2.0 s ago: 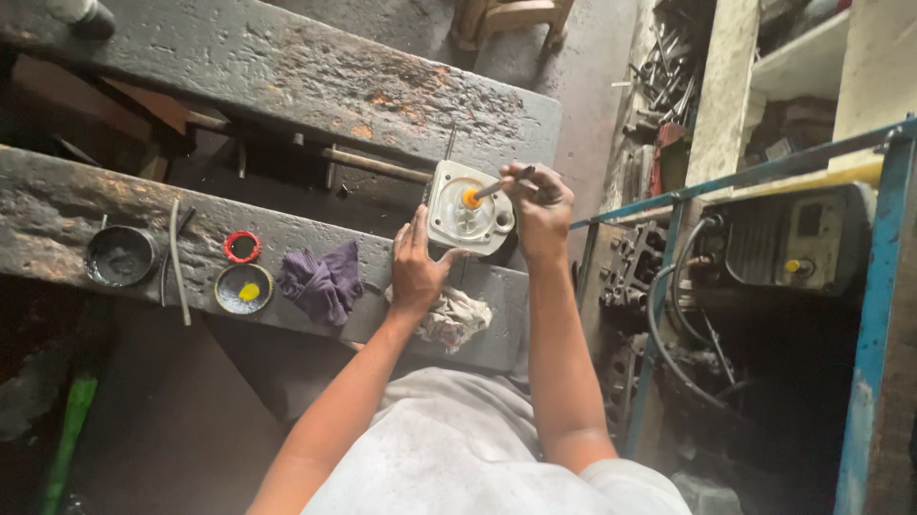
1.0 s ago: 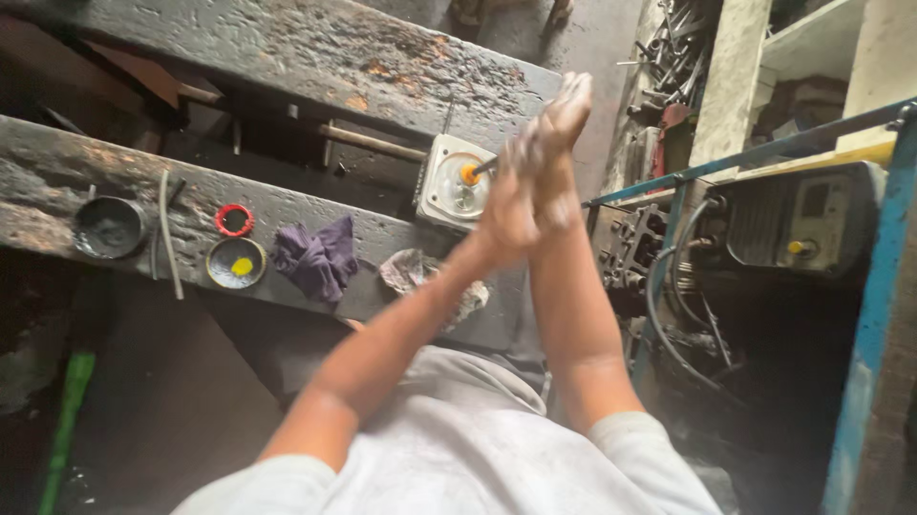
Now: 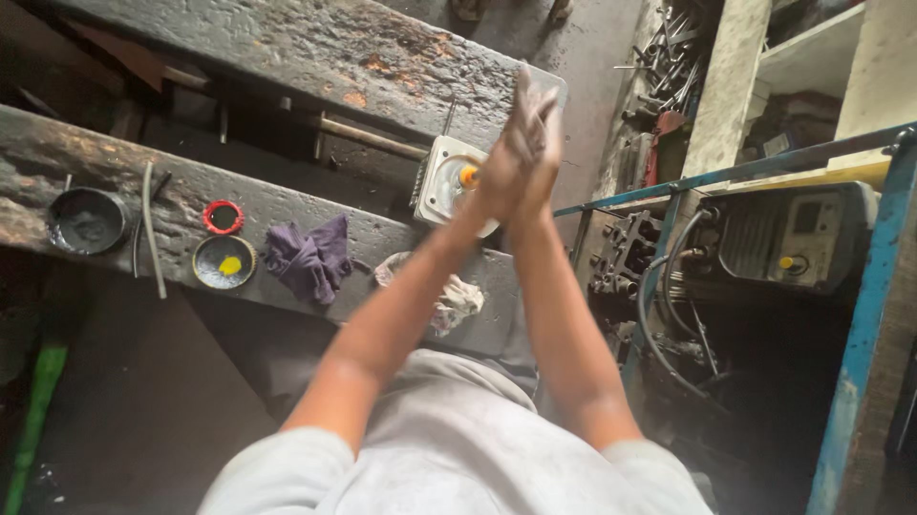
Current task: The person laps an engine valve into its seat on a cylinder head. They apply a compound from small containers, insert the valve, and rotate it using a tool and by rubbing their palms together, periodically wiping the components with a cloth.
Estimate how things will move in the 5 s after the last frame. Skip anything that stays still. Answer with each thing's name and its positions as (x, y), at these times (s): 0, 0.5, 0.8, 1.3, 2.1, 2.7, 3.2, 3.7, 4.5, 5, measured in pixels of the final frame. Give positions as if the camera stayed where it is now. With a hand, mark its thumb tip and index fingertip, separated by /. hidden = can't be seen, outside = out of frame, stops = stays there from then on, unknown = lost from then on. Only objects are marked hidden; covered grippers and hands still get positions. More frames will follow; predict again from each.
valve lapping stick with orange suction cup: (477, 173) (483, 174) (486, 175) (468, 178) (500, 171) (495, 165) (476, 179) (492, 182) (488, 174) (487, 191)
left hand: (541, 124)/(523, 71) (512, 84)/(514, 41) (568, 223)/(526, 145) (522, 139)/(509, 89) (394, 167)/(388, 138) (404, 128)/(417, 108) (522, 183)/(515, 137) (541, 218)/(520, 156) (545, 194)/(529, 137) (518, 195)/(508, 136)
right hand: (569, 96)/(553, 75) (540, 137)/(518, 118) (563, 101)/(559, 82) (519, 128)/(537, 101) (575, 102)/(561, 146) (549, 91)/(542, 141) (567, 90)/(542, 71) (581, 86)/(560, 78) (571, 90)/(555, 76) (569, 103)/(547, 95)

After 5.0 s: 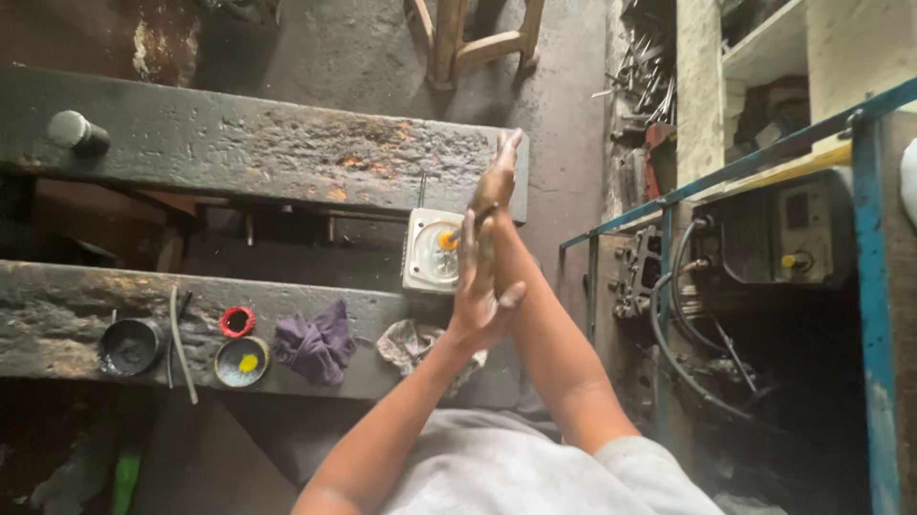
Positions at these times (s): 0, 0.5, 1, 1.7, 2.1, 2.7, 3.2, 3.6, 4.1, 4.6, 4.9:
valve lapping stick with orange suction cup: (460, 233) (449, 231) (445, 232) (440, 232) (446, 231) (456, 227) (454, 223) (472, 199) (443, 235) (459, 222) (469, 213)
left hand: (478, 237)/(464, 181) (470, 215)/(464, 177) (435, 184)/(438, 133) (471, 230)/(458, 185) (451, 175)/(443, 132) (355, 245)/(349, 226) (346, 228)/(348, 213) (451, 211)/(460, 179) (459, 192)/(465, 154) (438, 162)/(436, 120) (504, 262)/(466, 208)
right hand: (522, 134)/(506, 128) (506, 131)/(503, 120) (483, 183)/(466, 167) (504, 144)/(480, 135) (483, 181)/(469, 156) (494, 151)/(495, 196) (485, 147)/(491, 187) (499, 132)/(462, 142) (510, 158)/(486, 141) (496, 166)/(468, 154) (519, 126)/(499, 115)

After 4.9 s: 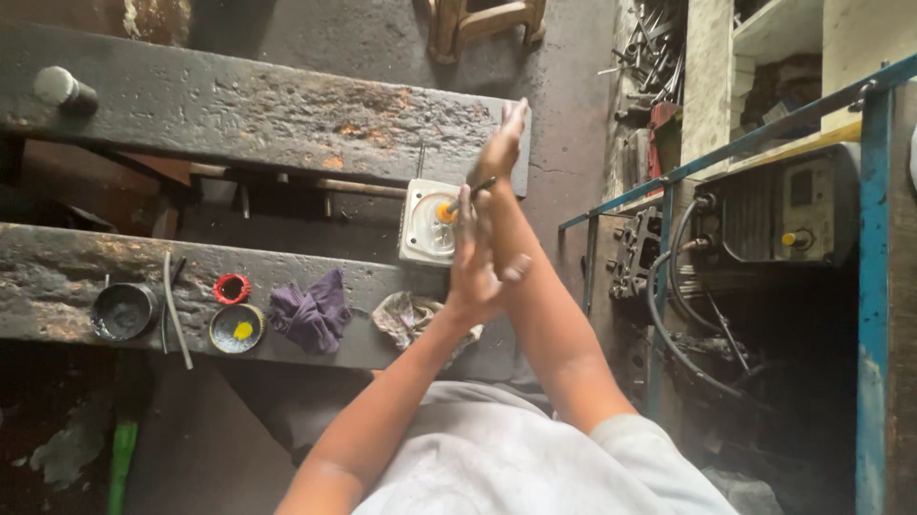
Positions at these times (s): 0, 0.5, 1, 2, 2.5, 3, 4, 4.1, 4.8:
valve lapping stick with orange suction cup: (471, 193) (449, 210) (448, 202) (472, 195) (470, 193) (470, 198) (464, 197) (463, 196) (467, 188)
small red cap of dark compound: (231, 289) (231, 289) (231, 289) (231, 289) (231, 289) (230, 288) (364, 276) stops
purple cloth: (309, 312) (309, 312) (309, 312) (309, 312) (309, 312) (309, 312) (326, 295) (327, 293) (319, 111)
left hand: (505, 240)/(468, 185) (500, 229)/(461, 179) (506, 203)/(467, 152) (261, 351)/(224, 340) (276, 324)/(219, 295) (259, 290)/(195, 263) (330, 320)/(312, 285) (320, 311)/(316, 285) (306, 196)/(253, 150)
right hand: (523, 107)/(503, 98) (515, 108)/(498, 96) (503, 105)/(510, 88) (473, 182)/(496, 161) (478, 178)/(496, 156) (472, 190)/(494, 160) (466, 189)/(492, 156) (464, 188)/(489, 156) (471, 182)/(492, 161)

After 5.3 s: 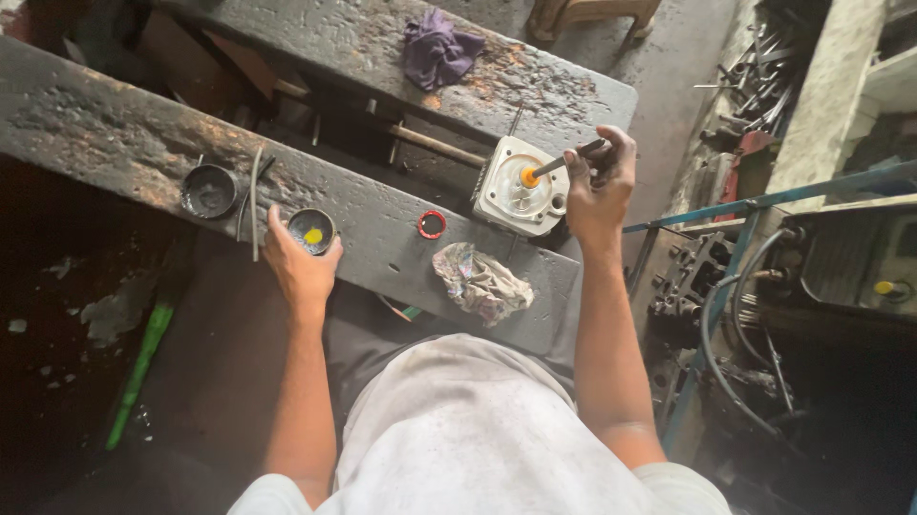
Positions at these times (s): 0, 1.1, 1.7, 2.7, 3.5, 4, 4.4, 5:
round metal tin with yellow spot: (309, 232) (397, 208) stops
left hand: (342, 240)/(274, 203) (411, 246)/(405, 221) (412, 247)/(405, 221) (473, 216)/(481, 165) (507, 199)/(519, 165) (511, 199)/(516, 165) (513, 193)/(522, 161) (443, 243)/(437, 204)
right hand: (569, 154)/(598, 127) (570, 165)/(599, 131) (562, 159)/(594, 139) (560, 165)/(582, 140) (564, 157)/(586, 135) (552, 154)/(578, 135) (564, 152)/(585, 130) (557, 161)/(579, 127)

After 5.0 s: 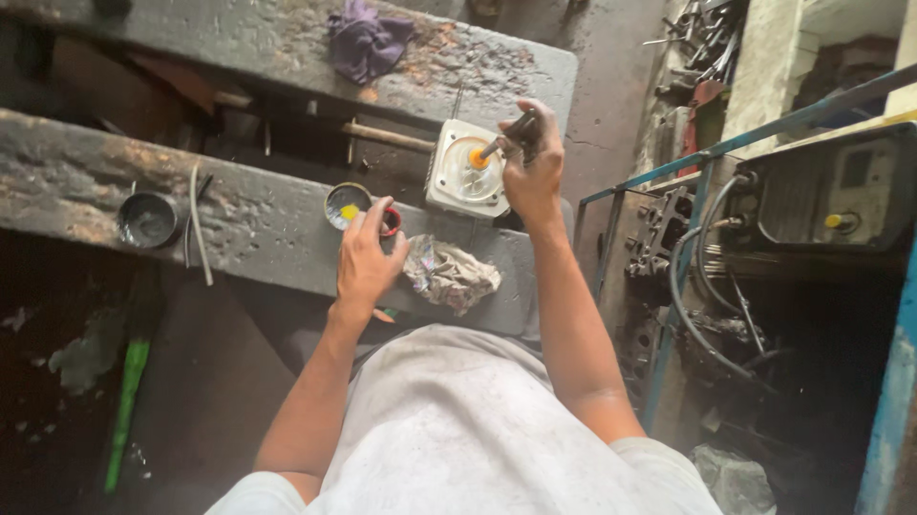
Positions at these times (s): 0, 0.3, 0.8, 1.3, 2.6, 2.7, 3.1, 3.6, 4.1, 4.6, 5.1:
left hand: (401, 237)/(390, 197) (396, 254)/(383, 215) (398, 254)/(384, 216) (397, 253)/(384, 216) (482, 204)/(471, 163) (478, 196)/(465, 160) (469, 280)/(466, 252) (464, 285)/(447, 261) (552, 42)/(558, 6) (543, 131)/(543, 62) (572, 190)/(539, 119)
right hand: (504, 138)/(521, 100) (494, 131)/(518, 114) (499, 139)/(523, 117) (503, 140)/(522, 114) (510, 129)/(529, 109) (512, 132)/(528, 111) (502, 135)/(524, 100) (573, 53)/(559, 101) (536, 102)/(509, 103) (541, 81)/(563, 67) (596, 59)/(579, 49)

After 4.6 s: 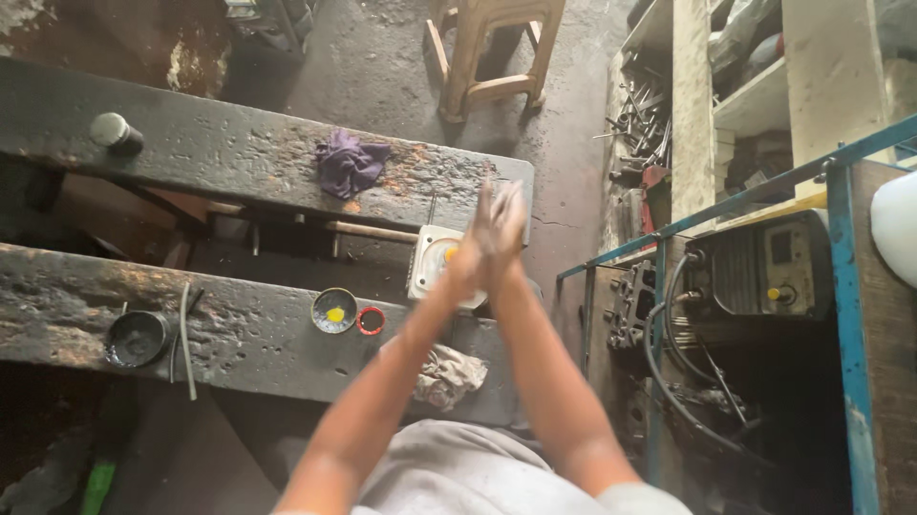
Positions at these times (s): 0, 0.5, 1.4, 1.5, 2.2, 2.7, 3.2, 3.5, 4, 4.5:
valve lapping stick with orange suction cup: (456, 252) (472, 243) (476, 242) (455, 249) (452, 245) (457, 259) (469, 243) (475, 240) (483, 234) (473, 244)
left hand: (493, 233)/(487, 174) (528, 280)/(491, 219) (505, 271)/(480, 219) (511, 234)/(479, 184) (491, 242)/(483, 187) (475, 256)/(463, 221) (509, 286)/(479, 234) (452, 195)/(456, 157) (469, 207)/(466, 168) (469, 366)/(462, 335)
right hand: (492, 181)/(513, 163) (537, 162)/(525, 149) (543, 154)/(527, 150) (510, 185)/(493, 171) (511, 183)/(491, 171) (528, 176)/(514, 166) (528, 159)/(514, 156) (497, 205)/(479, 192) (505, 200)/(484, 185) (487, 237)/(481, 218)

